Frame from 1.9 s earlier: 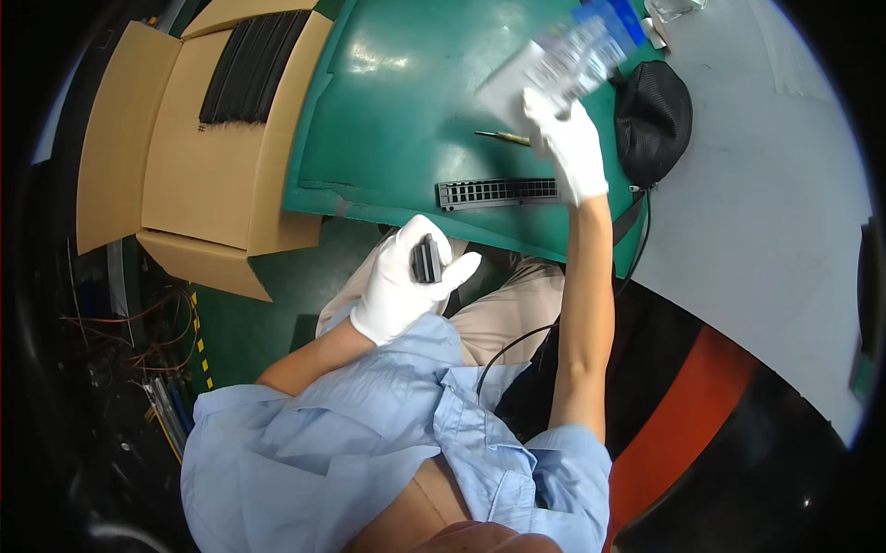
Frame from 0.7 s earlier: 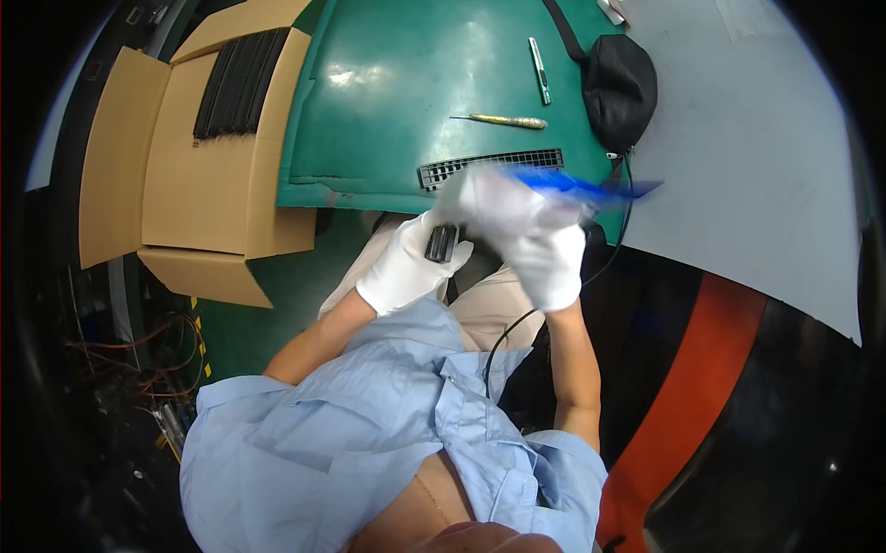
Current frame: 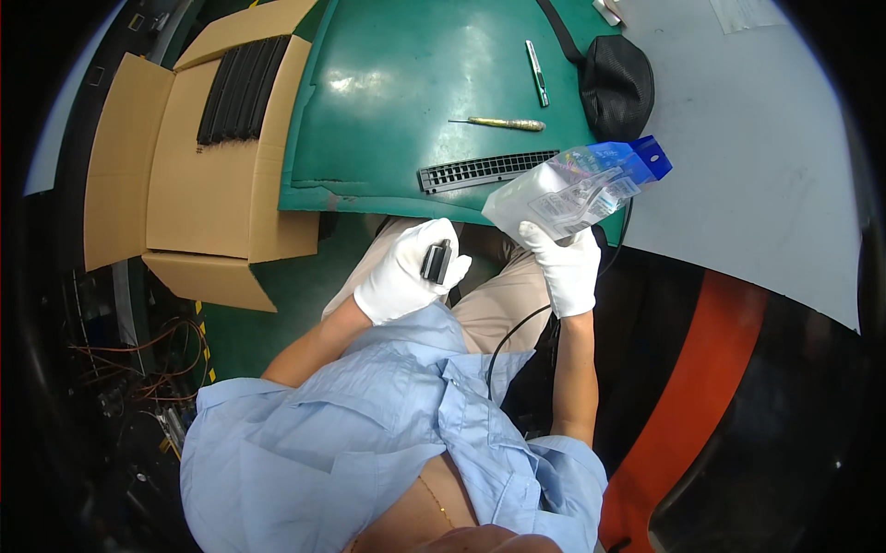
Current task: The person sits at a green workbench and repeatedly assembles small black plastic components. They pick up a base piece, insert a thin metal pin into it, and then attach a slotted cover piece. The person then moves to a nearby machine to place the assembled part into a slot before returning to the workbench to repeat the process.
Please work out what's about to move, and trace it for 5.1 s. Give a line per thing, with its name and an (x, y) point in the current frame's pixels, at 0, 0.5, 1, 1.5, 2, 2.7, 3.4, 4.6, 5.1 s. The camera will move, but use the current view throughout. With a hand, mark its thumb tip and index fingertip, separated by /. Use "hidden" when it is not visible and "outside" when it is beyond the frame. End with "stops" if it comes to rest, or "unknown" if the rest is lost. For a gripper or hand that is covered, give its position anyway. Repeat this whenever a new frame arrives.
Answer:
clear plastic packet with blue top: (573, 188) (530, 113) (490, 56) stops
green and silver utility knife: (537, 73) (537, 73) (535, 65) (501, 46) (496, 66) stops
thin scraper tool with yellowish handle: (501, 123) (501, 123) (501, 123) (501, 123) (486, 120) (486, 300) (422, 346) (400, 368) (403, 361)
black slotted plastic grille: (436, 263) (451, 260) (411, 234) (396, 220) (399, 220) (406, 255) (386, 252) (394, 264) (392, 296)
left hand: (465, 260)/(446, 261) (500, 270)/(472, 264) (450, 234)/(427, 241) (435, 214)/(414, 221) (443, 214)/(418, 218) (469, 296)/(469, 257) (390, 211)/(414, 215) (407, 225)/(422, 241) (373, 248)/(408, 283)
right hand: (522, 222)/(542, 201) (505, 159)/(533, 139) (527, 84)/(551, 84) (511, 78)/(525, 77) (490, 126)/(496, 120) (439, 304)/(461, 281) (413, 344)/(426, 314) (422, 367)/(414, 359) (413, 359)/(416, 354)

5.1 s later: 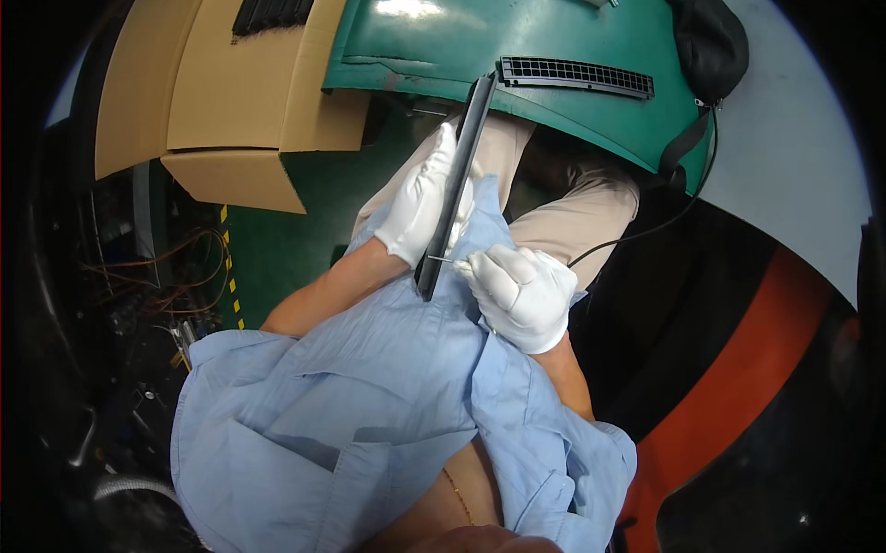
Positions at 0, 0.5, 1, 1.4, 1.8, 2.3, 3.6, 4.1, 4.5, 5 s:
thin scraper tool with yellowish handle: (464, 267) (489, 242) (535, 170) (558, 132) (527, 191) (519, 199) (586, 203) (527, 180) (476, 212) (477, 218)
black slotted plastic grille: (455, 187) (463, 219) (471, 220) (478, 209) (486, 150) (496, 190) (465, 90) (465, 102) (476, 114) (482, 125)
left hand: (441, 127)/(477, 175) (442, 172)/(468, 233) (452, 179)/(467, 246) (460, 172)/(481, 224) (452, 59)/(516, 120) (474, 99)/(493, 198) (598, 224)/(607, 23) (485, 42)/(502, 74) (496, 51)/(505, 95) (467, 57)/(493, 122)
right hand: (470, 269)/(477, 261) (504, 249)/(507, 239) (538, 177)/(557, 177) (549, 147)/(567, 129) (483, 187)/(515, 124) (546, 214)/(538, 194) (545, 183)/(544, 172) (495, 187)/(525, 162) (491, 221)/(491, 207) (495, 230)/(491, 215)

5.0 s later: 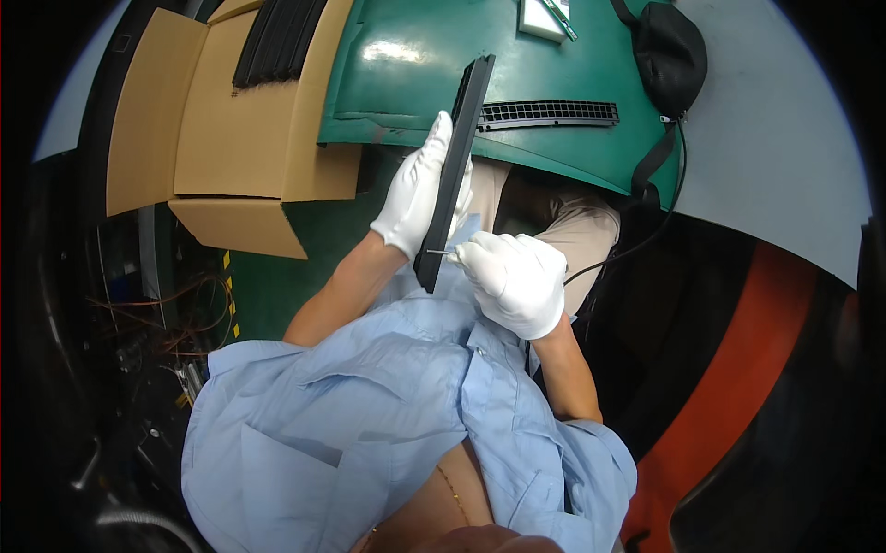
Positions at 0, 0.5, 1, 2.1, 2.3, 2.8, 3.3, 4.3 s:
thin scraper tool with yellowish handle: (458, 256) (495, 213) (555, 148) (500, 254) (498, 234) (540, 241) (522, 248) (476, 208)
black slotted plastic grille: (455, 173) (457, 242) (465, 244) (472, 231) (472, 248) (513, 230) (451, 130) (429, 159)
left hand: (438, 113)/(465, 169) (440, 201)/(460, 257) (449, 214)/(464, 264) (453, 155)/(468, 237) (446, 165)/(479, 249) (561, 304)/(556, 126) (405, 81)/(422, 73) (441, 105)/(466, 122)
right hand: (475, 265)/(469, 252) (512, 232)/(504, 217) (551, 157)/(555, 146) (512, 275)/(503, 261) (525, 248)/(512, 231) (491, 242)/(508, 246) (482, 211)/(494, 186) (482, 226)/(475, 200)

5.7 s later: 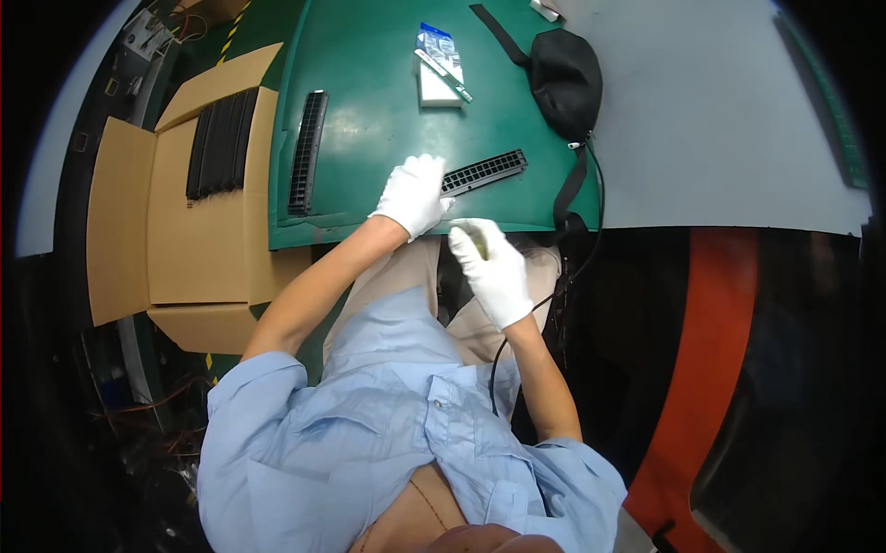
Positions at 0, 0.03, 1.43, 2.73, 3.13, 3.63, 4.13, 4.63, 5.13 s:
thin scraper tool with yellowish handle: (476, 242) (493, 242) (408, 302) (428, 289) (449, 237) (427, 268) (431, 315) (431, 291) (478, 309)
black slotted plastic grille: (464, 178) (464, 179) (386, 253) (397, 330) (404, 330) (390, 290) (404, 305) (413, 321) (384, 299)
left hand: (449, 194)/(436, 158) (449, 199)/(439, 170) (396, 208)/(412, 219) (376, 301)/(406, 343) (382, 304)/(411, 342) (361, 229)/(409, 280) (373, 245)/(407, 307) (363, 254)/(426, 309) (497, 336)/(481, 215)
right hand: (461, 234)/(467, 222) (467, 230)/(475, 221) (422, 306)/(416, 296) (430, 291)/(442, 287) (451, 239)/(461, 230) (426, 278)/(434, 251) (449, 319)/(438, 307) (455, 302)/(438, 289) (439, 315)/(452, 306)

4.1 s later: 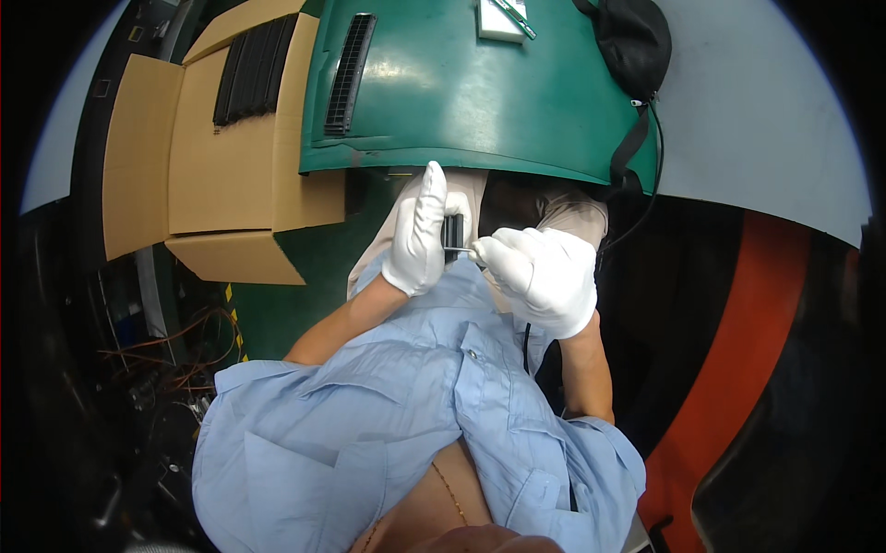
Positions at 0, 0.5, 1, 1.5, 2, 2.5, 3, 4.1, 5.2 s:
thin scraper tool with yellowish handle: (476, 253) (479, 227) (534, 254) (453, 279) (466, 216) (435, 278) (446, 253) (522, 192) (472, 234)
black slotted plastic grille: (453, 235) (457, 255) (429, 221) (429, 142) (424, 167) (422, 173) (430, 216) (451, 218) (447, 239)
left hand: (421, 165)/(450, 242) (406, 176)/(469, 246) (557, 283)/(550, 145) (408, 98)/(413, 93) (420, 97)/(449, 132) (426, 104)/(439, 141) (410, 146)/(438, 199) (434, 194)/(448, 201) (414, 179)/(452, 244)
right hand: (496, 260)/(486, 245) (503, 242)/(487, 225) (488, 253)/(501, 246) (421, 244)/(443, 239) (460, 219)/(465, 207) (449, 284)/(442, 277) (464, 263)/(455, 252) (473, 191)/(486, 155) (486, 239)/(484, 229)

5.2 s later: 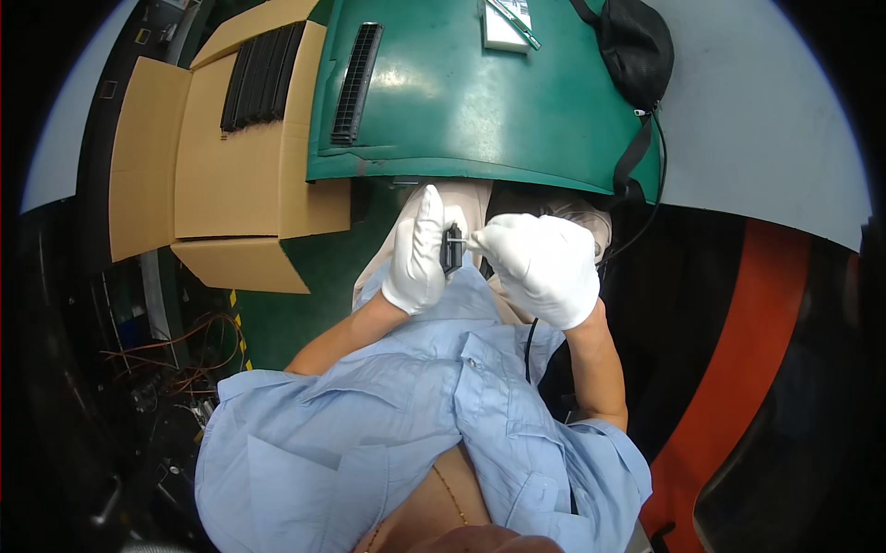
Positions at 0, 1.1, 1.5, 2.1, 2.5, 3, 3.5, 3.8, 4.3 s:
thin scraper tool with yellowish handle: (476, 243) (493, 157) (505, 94) (503, 78) stops
black slotted plastic grille: (356, 82) (356, 82) (356, 82) (349, 81) (357, 106) (412, 190) (417, 176) (423, 180) (415, 194)
black slotted plastic grille: (451, 249) (431, 241) (387, 221) (447, 205) (470, 186) (478, 194) (444, 174) (433, 179) (418, 190)
left hand: (419, 189)/(456, 253) (385, 182)/(433, 252) (335, 164)/(395, 230) (370, 66)/(328, 66) (367, 108)/(346, 100) (387, 166)/(434, 173) (415, 184)/(459, 185) (435, 187)/(461, 189) (418, 178)/(439, 168)
right hand: (489, 249)/(488, 238) (493, 163)/(498, 159) (468, 92)/(472, 84) (447, 231)/(448, 226) (485, 191)/(465, 199) (507, 210)/(478, 208) (441, 234)/(469, 188) (435, 242)/(455, 186) (440, 253)/(471, 198)

